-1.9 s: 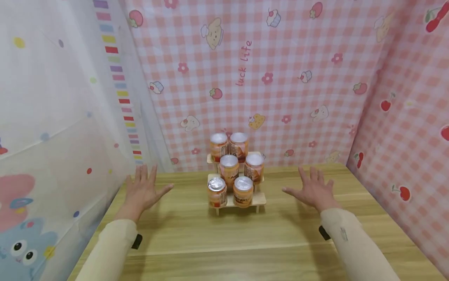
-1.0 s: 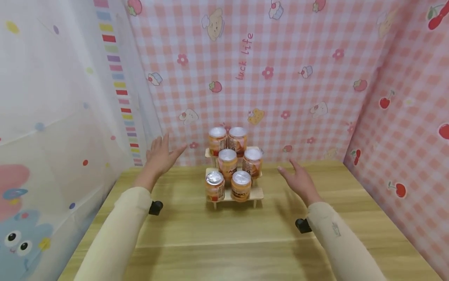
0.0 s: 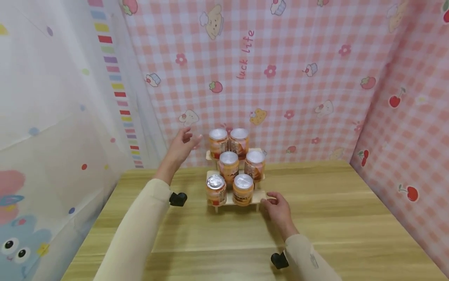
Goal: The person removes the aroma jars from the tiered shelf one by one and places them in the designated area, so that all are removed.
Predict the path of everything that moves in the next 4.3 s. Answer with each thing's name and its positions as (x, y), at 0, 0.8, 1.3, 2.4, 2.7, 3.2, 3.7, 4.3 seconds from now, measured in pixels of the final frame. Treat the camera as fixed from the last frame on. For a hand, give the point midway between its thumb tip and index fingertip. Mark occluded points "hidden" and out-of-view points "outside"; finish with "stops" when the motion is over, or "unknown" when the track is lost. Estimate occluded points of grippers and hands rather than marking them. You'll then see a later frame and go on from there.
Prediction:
orange can with silver lid: (219, 142) (219, 142) (219, 142) (182, 134) (177, 146) (183, 178) (194, 214) (210, 225)
left hand: (196, 131) (214, 136) (216, 137) (182, 128) (177, 140) (181, 171) (193, 206) (209, 216)

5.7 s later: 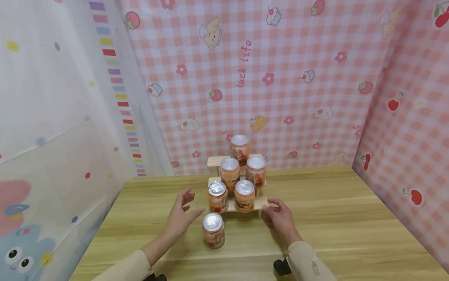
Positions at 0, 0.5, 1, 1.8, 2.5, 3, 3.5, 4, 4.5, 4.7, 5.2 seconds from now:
orange can with silver lid: (240, 148) (240, 148) (240, 148) (241, 148) (206, 130) (185, 140) (173, 174) (178, 208) (187, 229) (189, 232) (190, 234)
left hand: (199, 195) (209, 153) (235, 141) (238, 142) (205, 123) (185, 134) (174, 166) (179, 201) (188, 220) (190, 224) (186, 212)

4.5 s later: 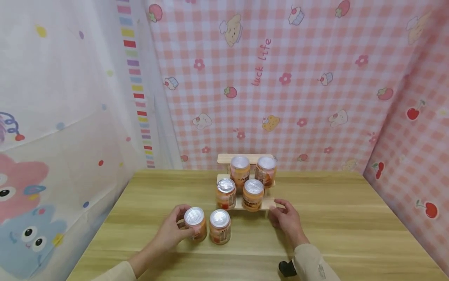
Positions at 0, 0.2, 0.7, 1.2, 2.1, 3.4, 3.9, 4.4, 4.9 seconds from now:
orange can with silver lid: (240, 170) (240, 170) (240, 170) (240, 170) (240, 170) (233, 155) (217, 146) (192, 149) (172, 168)
left hand: (196, 215) (198, 218) (195, 206) (207, 173) (238, 164) (232, 148) (217, 138) (191, 143) (172, 161)

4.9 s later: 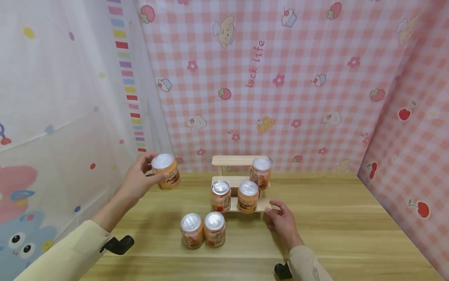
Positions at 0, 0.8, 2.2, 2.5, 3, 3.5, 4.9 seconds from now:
orange can with silver lid: (166, 171) (165, 214) (170, 229) stops
left hand: (166, 164) (166, 205) (171, 213) (172, 205) (178, 182) (200, 150) (216, 159)

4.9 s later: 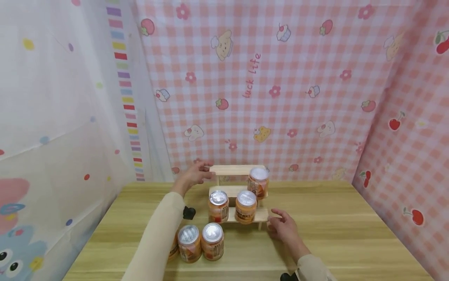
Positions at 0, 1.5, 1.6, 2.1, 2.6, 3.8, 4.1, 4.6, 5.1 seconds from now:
orange can with silver lid: (258, 182) (258, 180) (258, 180) (261, 178) (279, 165) (253, 232) (245, 239) (238, 240) (238, 241)
right hand: (268, 209) (256, 173) (256, 173) (259, 170) (276, 156) (249, 221) (242, 229) (235, 230) (237, 230)

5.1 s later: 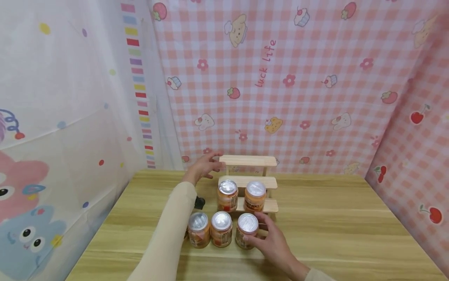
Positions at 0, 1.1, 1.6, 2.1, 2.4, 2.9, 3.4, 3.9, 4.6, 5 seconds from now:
orange can with silver lid: (255, 197) (255, 197) (255, 197) (255, 196) (255, 197) (264, 197) (272, 203) (278, 218) (274, 228) (274, 229)
right hand: (246, 220) (268, 185) (258, 183) (253, 188) (253, 188) (261, 188) (269, 192) (275, 209) (271, 218) (271, 213)

